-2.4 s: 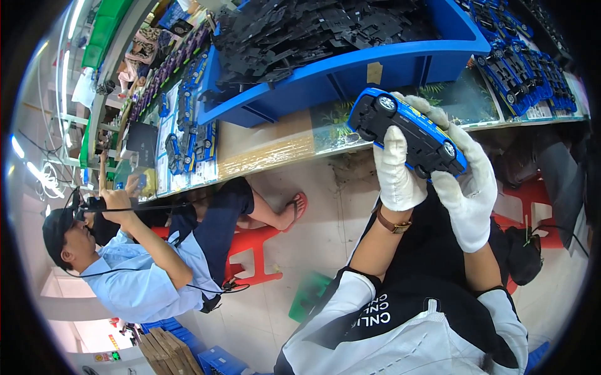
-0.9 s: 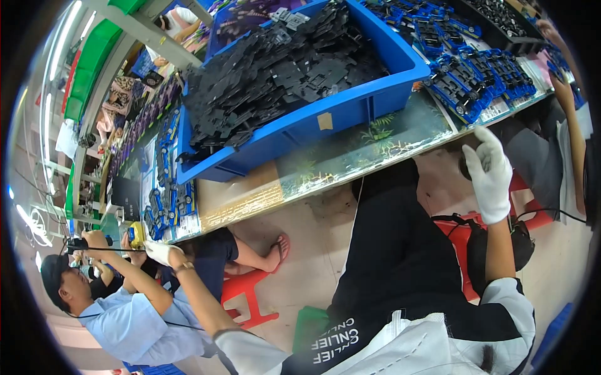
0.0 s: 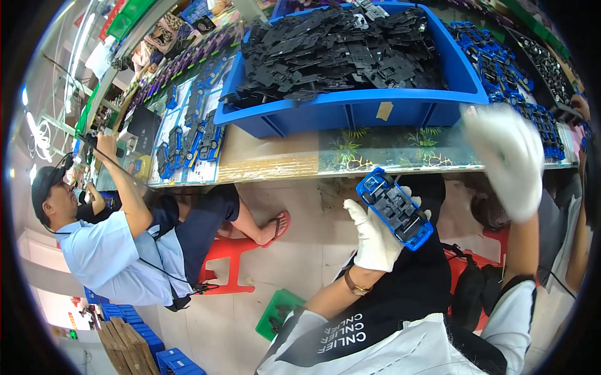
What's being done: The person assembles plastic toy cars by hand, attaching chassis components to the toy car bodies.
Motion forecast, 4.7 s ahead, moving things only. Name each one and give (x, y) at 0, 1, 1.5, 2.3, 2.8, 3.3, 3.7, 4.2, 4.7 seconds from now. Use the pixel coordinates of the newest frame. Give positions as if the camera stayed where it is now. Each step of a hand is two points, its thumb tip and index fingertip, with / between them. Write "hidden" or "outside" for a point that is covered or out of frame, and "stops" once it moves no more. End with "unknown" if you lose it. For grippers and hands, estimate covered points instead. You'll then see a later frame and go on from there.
blue toy car body: (394, 209) (380, 208) (377, 210) (363, 203) (374, 210) (380, 214) (383, 210) (364, 207) (253, 185)
black chassis plate: hidden (455, 60) (394, 210) (364, 204) (376, 213) (382, 216) (384, 212) (364, 208) (250, 186)
left hand: (342, 204)/(394, 183) (322, 207)/(371, 181) (330, 220)/(372, 183) (379, 209)/(373, 183) (374, 211)/(364, 182) (387, 219)/(373, 186) (381, 209)/(371, 182) (364, 201)/(359, 187) (242, 181)/(242, 171)
right hand: (464, 152)/(463, 134) (448, 84)/(450, 59) (398, 225)/(404, 187) (395, 227)/(386, 199) (399, 229)/(405, 199) (413, 228)/(412, 202) (403, 234)/(410, 200) (387, 222)/(391, 200) (384, 230)/(383, 207)

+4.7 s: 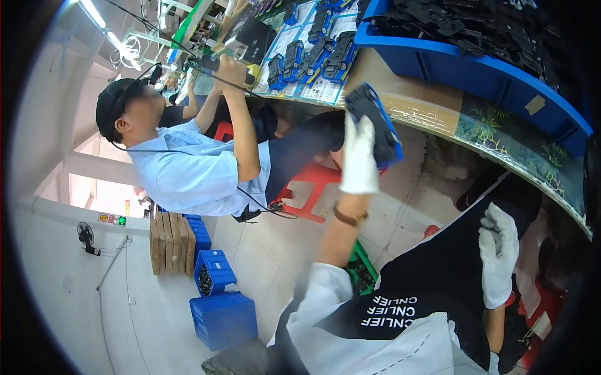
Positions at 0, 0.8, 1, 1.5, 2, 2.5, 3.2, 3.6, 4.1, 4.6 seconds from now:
blue toy car body: (377, 127) (361, 70) stops
black chassis plate: (374, 127) (361, 67) stops
blue toy car body: hidden hidden (577, 230) (500, 217) (491, 217) (494, 224) (500, 252) (502, 251) (505, 246) (501, 235)
left hand: (366, 118)/(367, 107) (384, 126)/(370, 106) (506, 212)/(520, 197) (467, 189)/(508, 196) (462, 190)/(498, 194) (465, 193)/(502, 201) (461, 208)/(520, 223) (472, 208)/(520, 225) (479, 206)/(516, 220) (480, 203)/(513, 204)

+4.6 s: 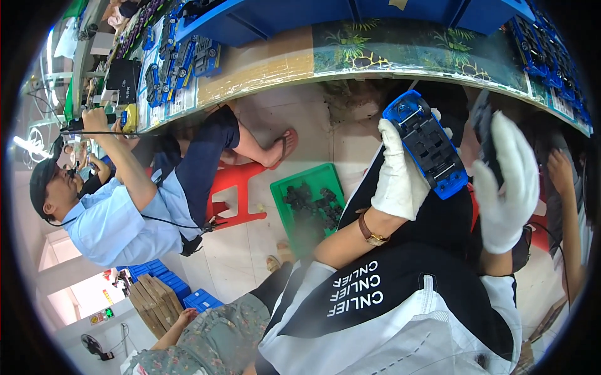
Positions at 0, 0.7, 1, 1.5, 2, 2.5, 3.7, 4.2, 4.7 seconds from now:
blue toy car body: (425, 145) (415, 130) (407, 134) (408, 134) (412, 135) (416, 135) hidden hidden hidden
black chassis plate: (485, 136) (419, 132) (412, 139) (413, 140) (412, 138) (412, 141) hidden hidden hidden
blue toy car body: hidden hidden hidden hidden hidden hidden hidden (522, 40) (511, 117)
left hand: (377, 122)/(426, 108) (417, 138)/(425, 118) (404, 127)/(403, 104) (406, 130)/(397, 104) (409, 126)/(403, 102) (418, 137)/(410, 107) (114, 132)/(107, 128) (139, 114)/(139, 113) (475, 113)/(476, 97)
right hand: (481, 159)/(496, 119) (435, 161)/(433, 126) (450, 173)/(457, 128) (434, 179)/(445, 132) (441, 170)/(448, 132) (436, 171)/(452, 133) (477, 149)/(473, 137) (532, 89)/(544, 69) (514, 173)/(519, 157)

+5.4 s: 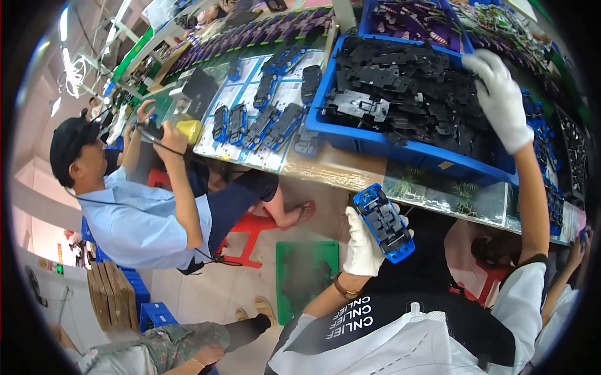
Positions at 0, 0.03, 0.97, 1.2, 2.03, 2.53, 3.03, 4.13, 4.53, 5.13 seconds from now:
blue toy car body: (383, 223) (384, 223) (407, 212) (425, 211) (392, 199) (418, 195) (413, 194) (416, 194) (414, 198) (417, 206)
black chassis plate: hidden hidden (465, 123) hidden hidden (421, 192) (416, 196) (419, 196) (414, 200) (411, 205)
left hand: (342, 210)/(388, 203) (342, 209)/(388, 201) (369, 183)/(412, 187) (382, 184)/(426, 191) (346, 193)/(388, 173) (381, 198)/(413, 174) (421, 189)/(410, 169) (417, 188)/(416, 172) (391, 178)/(409, 172) (427, 210)/(420, 189)
right hand: (480, 81)/(472, 63) (479, 75)/(469, 58) (484, 113)/(483, 97) unknown

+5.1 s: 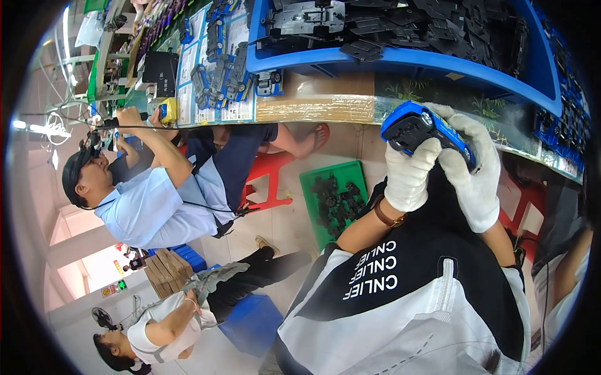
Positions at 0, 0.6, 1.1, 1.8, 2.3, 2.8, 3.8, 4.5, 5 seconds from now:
blue toy car body: (427, 135) (423, 136) (424, 139) (434, 136) (429, 138) (426, 142) (445, 188) (440, 179) (436, 174)
black chassis plate: (418, 138) (413, 139) (419, 146) (426, 144) (425, 145) (423, 146) (456, 186) (488, 195) (464, 204)
left hand: (440, 146)/(427, 114) (426, 144)/(425, 113) (386, 125)/(407, 105) (392, 123)/(406, 100) (432, 140)/(421, 113) (435, 139)/(422, 114) (427, 156)/(444, 154) (416, 144)/(455, 159) (399, 153)/(442, 153)
right hand: (441, 155)/(454, 126) (429, 158)/(449, 127) (433, 163)/(447, 126) (436, 162)/(456, 126) (432, 166)/(451, 132) (438, 164)/(447, 138) (447, 174)/(460, 162) (492, 179)/(487, 171) (449, 203)/(462, 182)

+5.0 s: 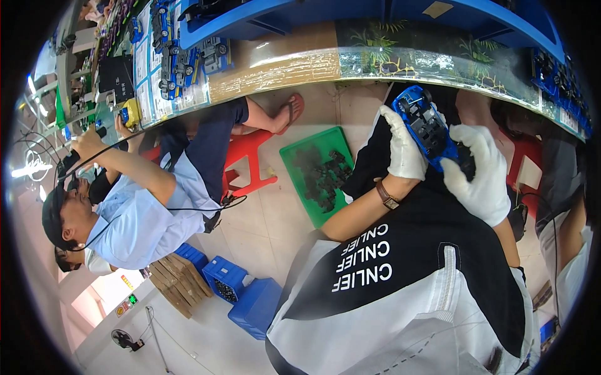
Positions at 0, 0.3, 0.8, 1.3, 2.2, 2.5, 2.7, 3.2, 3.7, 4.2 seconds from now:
blue toy car body: (425, 128) (441, 134) (429, 139) (437, 129) (434, 147) (415, 148) (386, 132) (349, 152) (311, 189) (380, 125)
black chassis plate: (465, 161) (453, 125) hidden hidden (457, 147) (440, 147) (404, 144) hidden hidden hidden
left hand: (378, 109)/(430, 104) (411, 115)/(442, 110) (394, 105)/(431, 110) (392, 93)/(444, 103) (416, 105)/(442, 115) (416, 124)/(427, 116) (361, 113)/(379, 102) (312, 138)/(350, 128) (286, 190)/(299, 177) (338, 117)/(378, 77)
right hand: (447, 161)/(459, 135) (439, 123)/(457, 102) unknown

